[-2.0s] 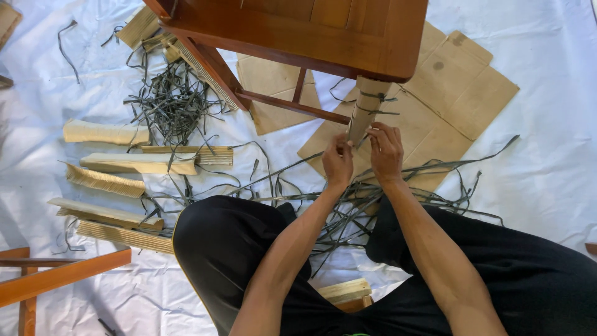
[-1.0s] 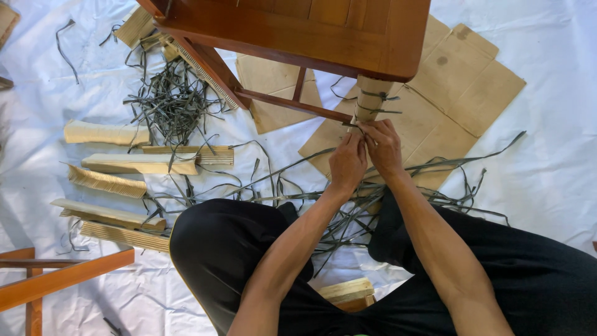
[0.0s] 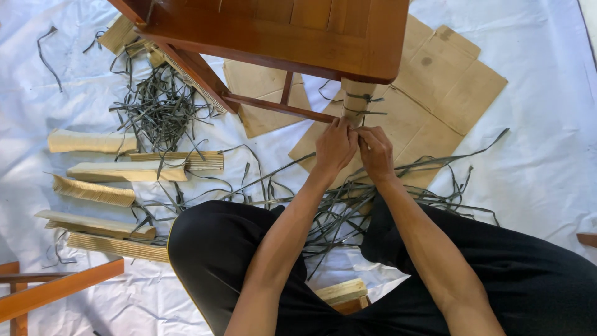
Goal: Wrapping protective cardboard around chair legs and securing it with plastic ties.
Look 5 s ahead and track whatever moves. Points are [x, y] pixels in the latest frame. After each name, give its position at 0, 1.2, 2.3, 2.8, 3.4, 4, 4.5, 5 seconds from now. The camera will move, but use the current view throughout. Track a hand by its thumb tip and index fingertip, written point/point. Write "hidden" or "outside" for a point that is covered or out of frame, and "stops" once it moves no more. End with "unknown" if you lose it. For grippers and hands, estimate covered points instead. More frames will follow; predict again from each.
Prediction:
left hand: [351, 131]/[349, 129] [344, 124]/[341, 129] [339, 123]/[338, 125] [343, 122]/[341, 124] [359, 126]/[356, 127] stops
right hand: [358, 132]/[353, 132] [372, 126]/[371, 129] [382, 111]/[385, 106] [366, 119]/[366, 121] [372, 122]/[368, 125] [365, 130]/[359, 133] [363, 130]/[357, 133] [369, 125]/[374, 121]

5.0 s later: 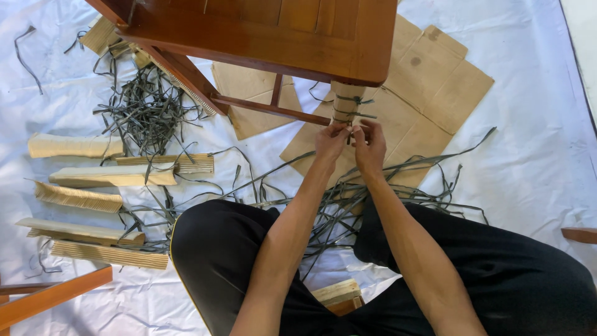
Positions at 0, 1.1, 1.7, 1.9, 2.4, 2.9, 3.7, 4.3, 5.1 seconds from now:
dark plastic tie: [351, 133] [352, 132] [351, 129] [349, 127] [347, 126] [348, 125] [349, 124] [335, 128] [335, 128]
dark plastic tie: hidden hidden hidden hidden hidden hidden hidden [364, 171] [352, 165]
left hand: [351, 128]/[348, 127] [352, 130]/[351, 134] [348, 129]/[348, 130] [345, 129]/[347, 130] [346, 129]/[346, 128] [346, 128]/[344, 130] [342, 129]/[339, 128] [300, 186]/[295, 182] [278, 200]/[274, 193]
right hand: [357, 127]/[362, 122] [355, 122]/[358, 125] [352, 129]/[350, 125] [353, 127]/[350, 127] [352, 126]/[349, 126] [356, 123]/[352, 129] [366, 120]/[360, 124] [363, 172]/[366, 173] [350, 165]/[355, 160]

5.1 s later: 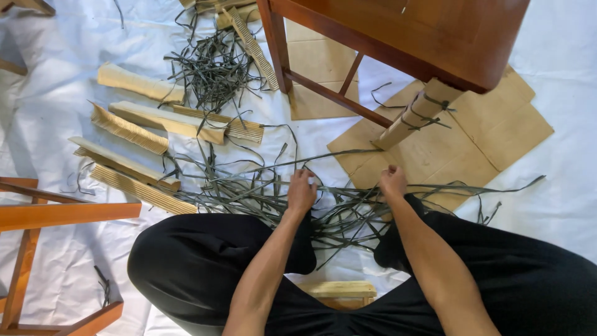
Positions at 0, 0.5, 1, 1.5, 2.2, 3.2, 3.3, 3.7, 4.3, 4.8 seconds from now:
dark plastic tie: [387, 172] [392, 149] [397, 146] [407, 149] [418, 154] [379, 131] [377, 134] [385, 147] [392, 148] [395, 151]
bunch of long dark plastic ties: [340, 205] [340, 205] [339, 221] [334, 213] [333, 208] [403, 192] stops
left hand: [315, 184]/[313, 177] [347, 174]/[341, 171] [344, 234]/[341, 230] [349, 217]/[345, 219] [346, 207]/[344, 209] [380, 131]/[374, 132] [374, 134]/[369, 137] [374, 147]/[371, 146] [389, 145]/[389, 146] [395, 148]/[393, 152]
right hand: [386, 170]/[391, 167] [380, 143]/[397, 130] [384, 141]/[396, 130] [399, 149]/[404, 145] [421, 154]/[421, 152] [409, 128]/[410, 134] [407, 136]/[408, 142] [403, 144]/[400, 148] [398, 150]/[392, 153] [405, 148]/[400, 152]

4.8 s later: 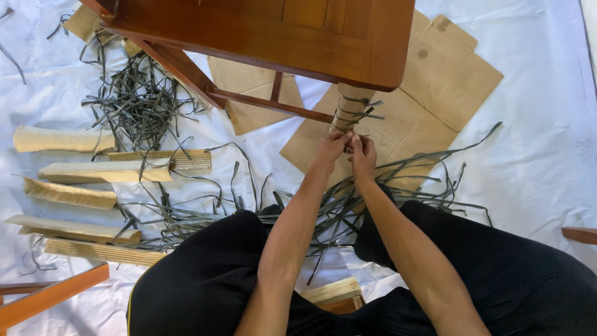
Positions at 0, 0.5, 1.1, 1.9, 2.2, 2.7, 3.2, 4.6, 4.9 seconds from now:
left hand: [351, 133]/[351, 138] [347, 136]/[344, 139] [353, 139]/[347, 137] [341, 131]/[342, 144] [341, 136]/[341, 143] [343, 140]/[339, 146] [341, 139]/[341, 143] [344, 136]/[340, 139] [343, 137]/[336, 124]

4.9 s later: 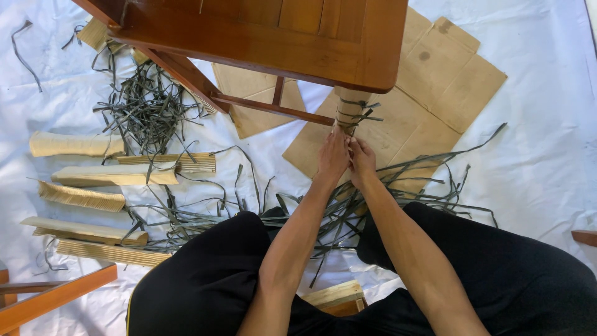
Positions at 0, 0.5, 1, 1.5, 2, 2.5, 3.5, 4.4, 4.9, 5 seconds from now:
left hand: [348, 140]/[340, 127] [348, 140]/[337, 130] [345, 144]/[342, 147] [338, 144]/[333, 150] [340, 144]/[335, 148] [341, 143]/[338, 140] [349, 137]/[344, 138] stops
right hand: [352, 138]/[347, 139] [352, 138]/[349, 140] [359, 138]/[362, 141] [368, 129]/[372, 130] [356, 139]/[361, 130] [364, 134]/[361, 137] [356, 142]/[353, 145] [359, 139]/[355, 142] [358, 132]/[354, 141] [359, 132]/[355, 140]

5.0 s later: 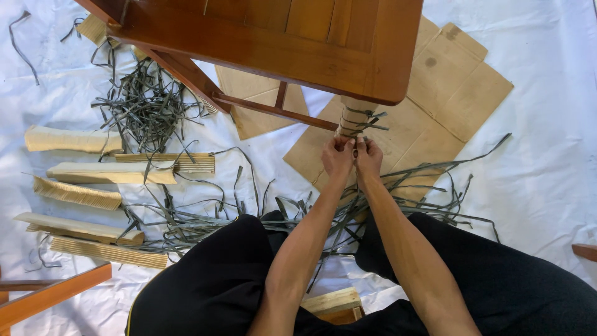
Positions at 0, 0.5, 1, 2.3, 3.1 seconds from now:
left hand: [352, 142]/[347, 144] [353, 141]/[345, 137] [347, 141]/[343, 140] [323, 219]/[322, 204] [222, 321]/[187, 304]
right hand: [360, 136]/[356, 144] [360, 136]/[356, 146] [363, 135]/[359, 141] [339, 193]/[345, 183] [470, 114]/[475, 106]

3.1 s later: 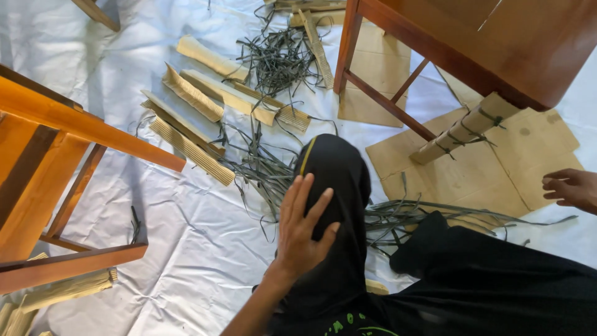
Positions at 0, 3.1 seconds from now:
tangled bunch of short dark ties: [280, 61] [236, 25]
left hand: [337, 222]/[330, 190] [213, 8]/outside
right hand: [547, 183]/[550, 181] [496, 128]/[491, 130]

